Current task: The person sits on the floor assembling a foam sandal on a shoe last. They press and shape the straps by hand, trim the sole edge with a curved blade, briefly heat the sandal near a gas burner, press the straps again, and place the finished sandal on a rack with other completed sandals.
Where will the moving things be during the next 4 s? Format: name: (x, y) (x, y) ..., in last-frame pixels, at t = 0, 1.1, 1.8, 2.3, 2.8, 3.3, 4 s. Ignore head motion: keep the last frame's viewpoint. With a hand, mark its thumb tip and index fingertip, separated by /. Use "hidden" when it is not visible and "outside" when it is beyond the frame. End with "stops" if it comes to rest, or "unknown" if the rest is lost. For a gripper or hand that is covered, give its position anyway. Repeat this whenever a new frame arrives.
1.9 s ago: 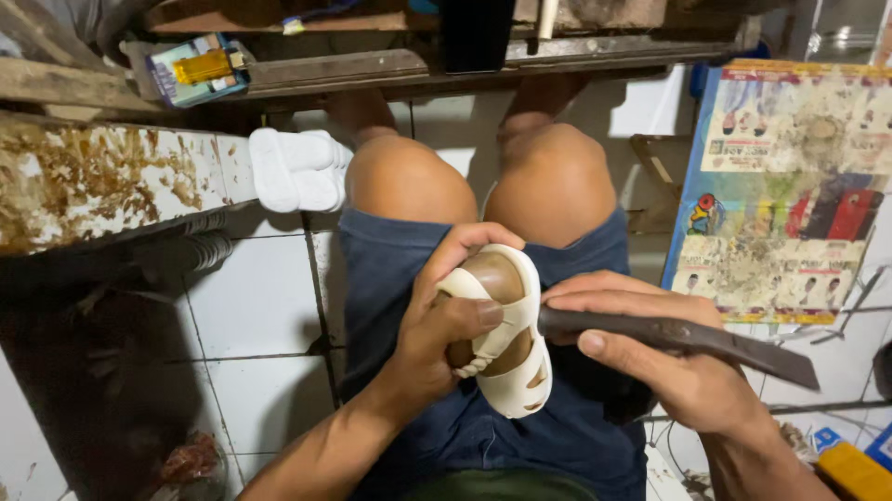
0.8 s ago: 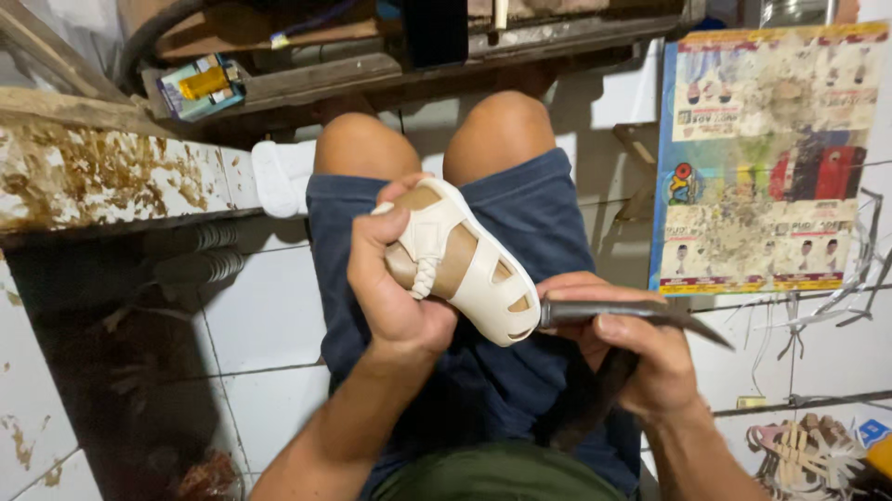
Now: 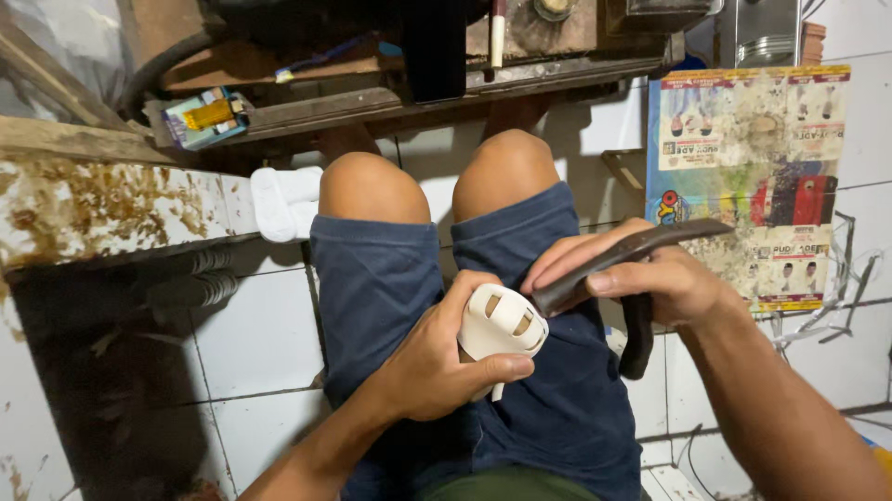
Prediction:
cream sandal with white sole on a last: (499, 327) (482, 310) (483, 304) (480, 302) (465, 296) (466, 306) (470, 312)
dark curved cobbler's hammer: (630, 252) (635, 267) (640, 328) (638, 376) (634, 347) (624, 312) (635, 283)
left hand: (522, 367)/(504, 304) (485, 277)/(494, 264) (477, 262)/(493, 257) (468, 259)/(493, 258) (473, 274)/(485, 261) (463, 274)/(483, 265) (486, 308)/(485, 280)
right hand: (600, 281)/(553, 280) (580, 295)/(547, 276) (577, 344)/(553, 322) (574, 370)/(556, 340) (552, 350)/(533, 319) (568, 318)/(542, 296) (578, 313)/(545, 288)

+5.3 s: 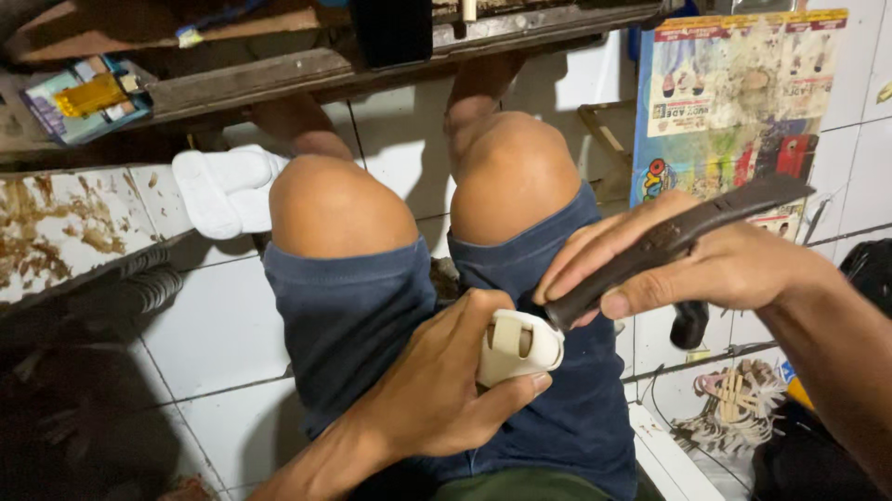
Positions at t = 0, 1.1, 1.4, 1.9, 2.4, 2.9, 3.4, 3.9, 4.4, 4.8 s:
cream sandal with white sole on a last: (519, 348) (416, 295) (406, 292) (416, 292) (441, 300) (438, 375) (430, 346) (417, 347) (415, 367) (414, 359)
dark curved cobbler's hammer: (676, 237) (629, 400) (629, 381) (646, 351) (654, 330) (683, 361) (652, 337) (642, 327) (650, 359) (635, 333)
left hand: (539, 382)/(512, 318) (405, 276)/(385, 236) (430, 286)/(326, 213) (475, 309)/(338, 230) (498, 320)/(392, 234) (377, 454)/(372, 245) (418, 354)/(417, 234) (424, 349)/(431, 248) (408, 363)/(429, 255) (421, 383)/(435, 272)
right hand: (608, 316)/(558, 300) (592, 400)/(549, 336) (574, 381)/(540, 328) (579, 373)/(542, 333) (565, 343)/(536, 308) (621, 390)/(570, 357) (563, 364)/(534, 332) (525, 354)/(494, 316) (540, 387)/(509, 342) (545, 353)/(513, 312)

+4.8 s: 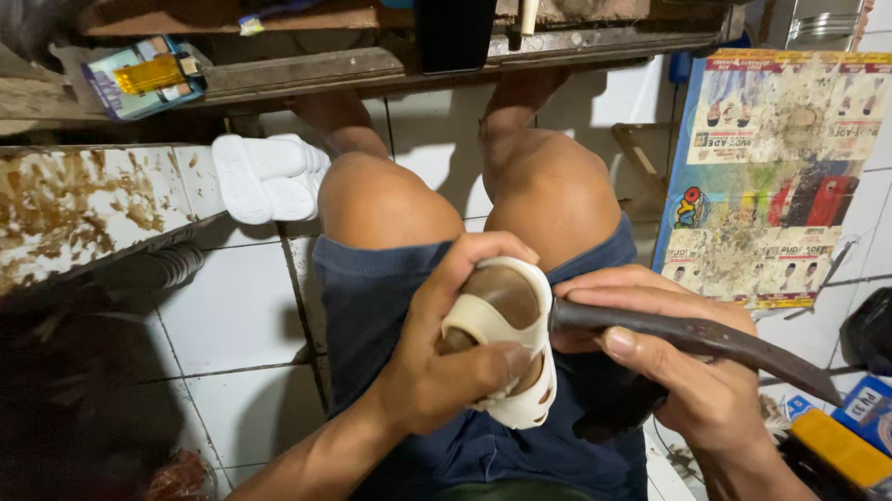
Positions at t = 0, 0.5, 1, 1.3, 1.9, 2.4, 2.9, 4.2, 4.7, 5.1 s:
cream sandal with white sole on a last: (502, 338) (535, 379) (597, 436) (598, 421) outside outside (534, 420) (597, 369) (573, 308) (593, 343)
dark curved cobbler's hammer: (691, 335) (752, 271) (696, 249) (709, 276) stops
left hand: (511, 358)/(521, 264) (580, 486)/(552, 300) outside/(610, 340) outside/(607, 327) outside/(627, 450) outside/(551, 383) (533, 497)/(450, 309) (631, 418)/(624, 300) (577, 370)/(602, 239) (599, 422)/(635, 303)
right hand: (612, 345)/(579, 307) (684, 271)/(651, 240) (673, 238)/(708, 198) (586, 482)/(659, 407) outside/(587, 388) (599, 478)/(612, 330) (706, 475)/(606, 333) (632, 265)/(598, 212) (582, 305)/(586, 228) (569, 361)/(583, 256)

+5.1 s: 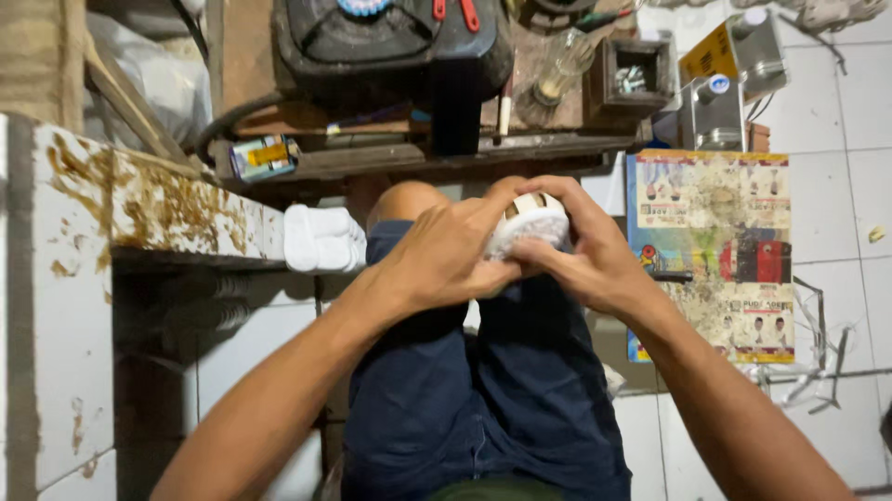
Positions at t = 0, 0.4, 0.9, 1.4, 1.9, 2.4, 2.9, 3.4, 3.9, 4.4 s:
cream sandal with white sole on a last: (527, 231) (538, 273) (533, 309) (525, 319) (567, 340) (650, 288) (739, 304) (733, 282) (601, 150) (488, 219)
left hand: (534, 277)/(538, 190) (558, 323)/(521, 200) (556, 339)/(495, 272) (542, 322)/(487, 280) (545, 383)/(533, 288) (532, 353)/(501, 240) (455, 320)/(459, 281) (481, 300)/(488, 273) (546, 143)/(570, 147) (502, 232)/(498, 190)
right hand: (516, 248)/(521, 194) (545, 331)/(586, 271) (550, 344)/(592, 315) (533, 364)/(580, 327) (589, 385)/(595, 369) (656, 332)/(685, 299) (729, 301)/(777, 311) (754, 280)/(713, 276) (615, 212)/(581, 207) (511, 217)/(509, 141)

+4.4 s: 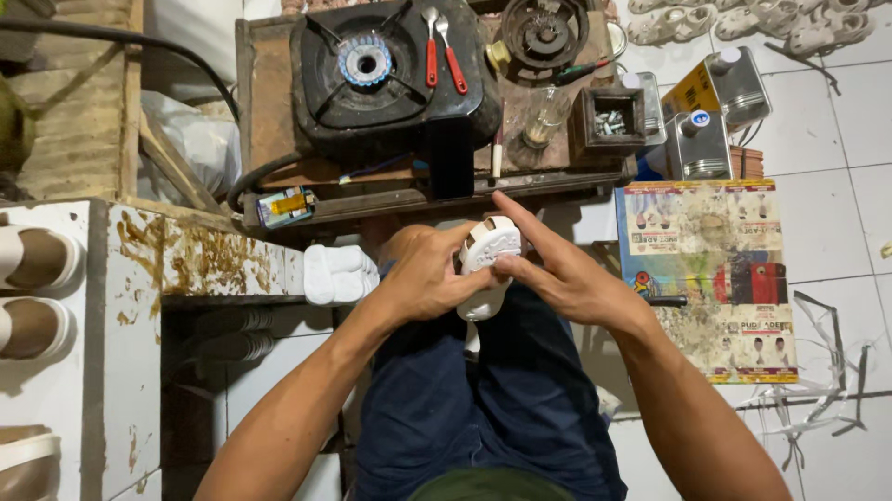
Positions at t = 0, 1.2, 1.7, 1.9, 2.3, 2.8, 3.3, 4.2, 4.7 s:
cream sandal with white sole on a last: (486, 267) (417, 300) (437, 320) (471, 351) (471, 372) (460, 388) (425, 390) (146, 362) outside
cream soleless sandal upper on a last: (25, 466) (25, 466) (25, 466) (25, 466) (25, 466) (25, 466) (25, 466) (52, 416) (249, 449)
left hand: (499, 278)/(495, 242) (392, 322)/(375, 237) (414, 309)/(390, 263) (468, 366)/(421, 290) (472, 389)/(417, 329) (445, 379)/(395, 350) (400, 400)/(370, 334) outside outside
right hand: (506, 266)/(501, 200) (474, 322)/(442, 275) (504, 324)/(472, 273) (482, 440)/(479, 314) (484, 458)/(487, 326) (484, 473)/(469, 340) (443, 465)/(452, 344) (140, 397)/(128, 338) (223, 367)/(245, 373)

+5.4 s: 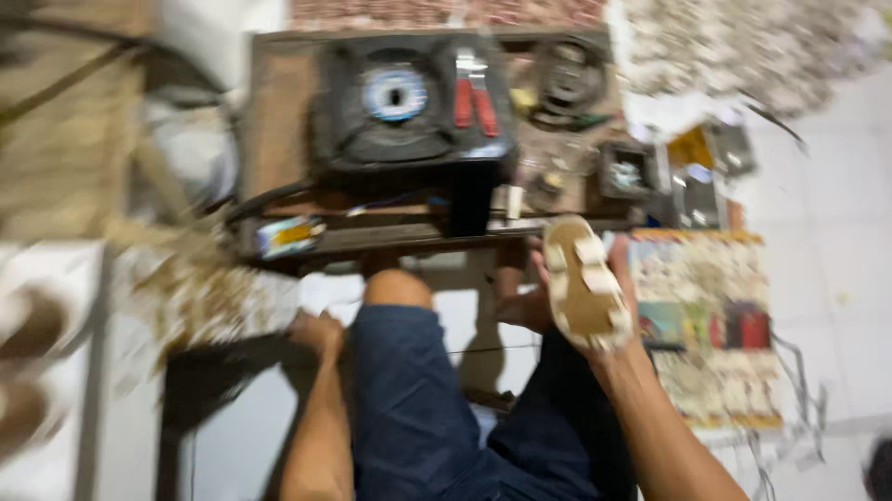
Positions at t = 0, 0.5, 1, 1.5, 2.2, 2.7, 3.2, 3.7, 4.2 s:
cream soleless sandal upper on a last: (583, 283) (575, 236) (569, 236) (569, 238) (556, 224) (530, 226) (543, 223) (456, 111) (349, 37)
white foam sole: (318, 303) (317, 304) (378, 283) (481, 268) (369, 59) (304, 21) (376, 77) (351, 85) (442, 212)
left hand: (322, 290)/(284, 288) (338, 297)/(321, 300) (424, 296)/(418, 262) (550, 286)/(522, 265) (409, 55)/outside outside (392, 81)/(355, 22) (347, 81)/(293, 38) (400, 174)/(418, 162)
right hand: (628, 240)/(560, 231) (621, 205)/(562, 192) (605, 207)/(553, 192) (607, 217)/(557, 205) (606, 197)/(552, 185) (573, 196)/(526, 185) (582, 192)/(541, 178) (454, 88)/(452, 89) (326, 49)/(339, 20)

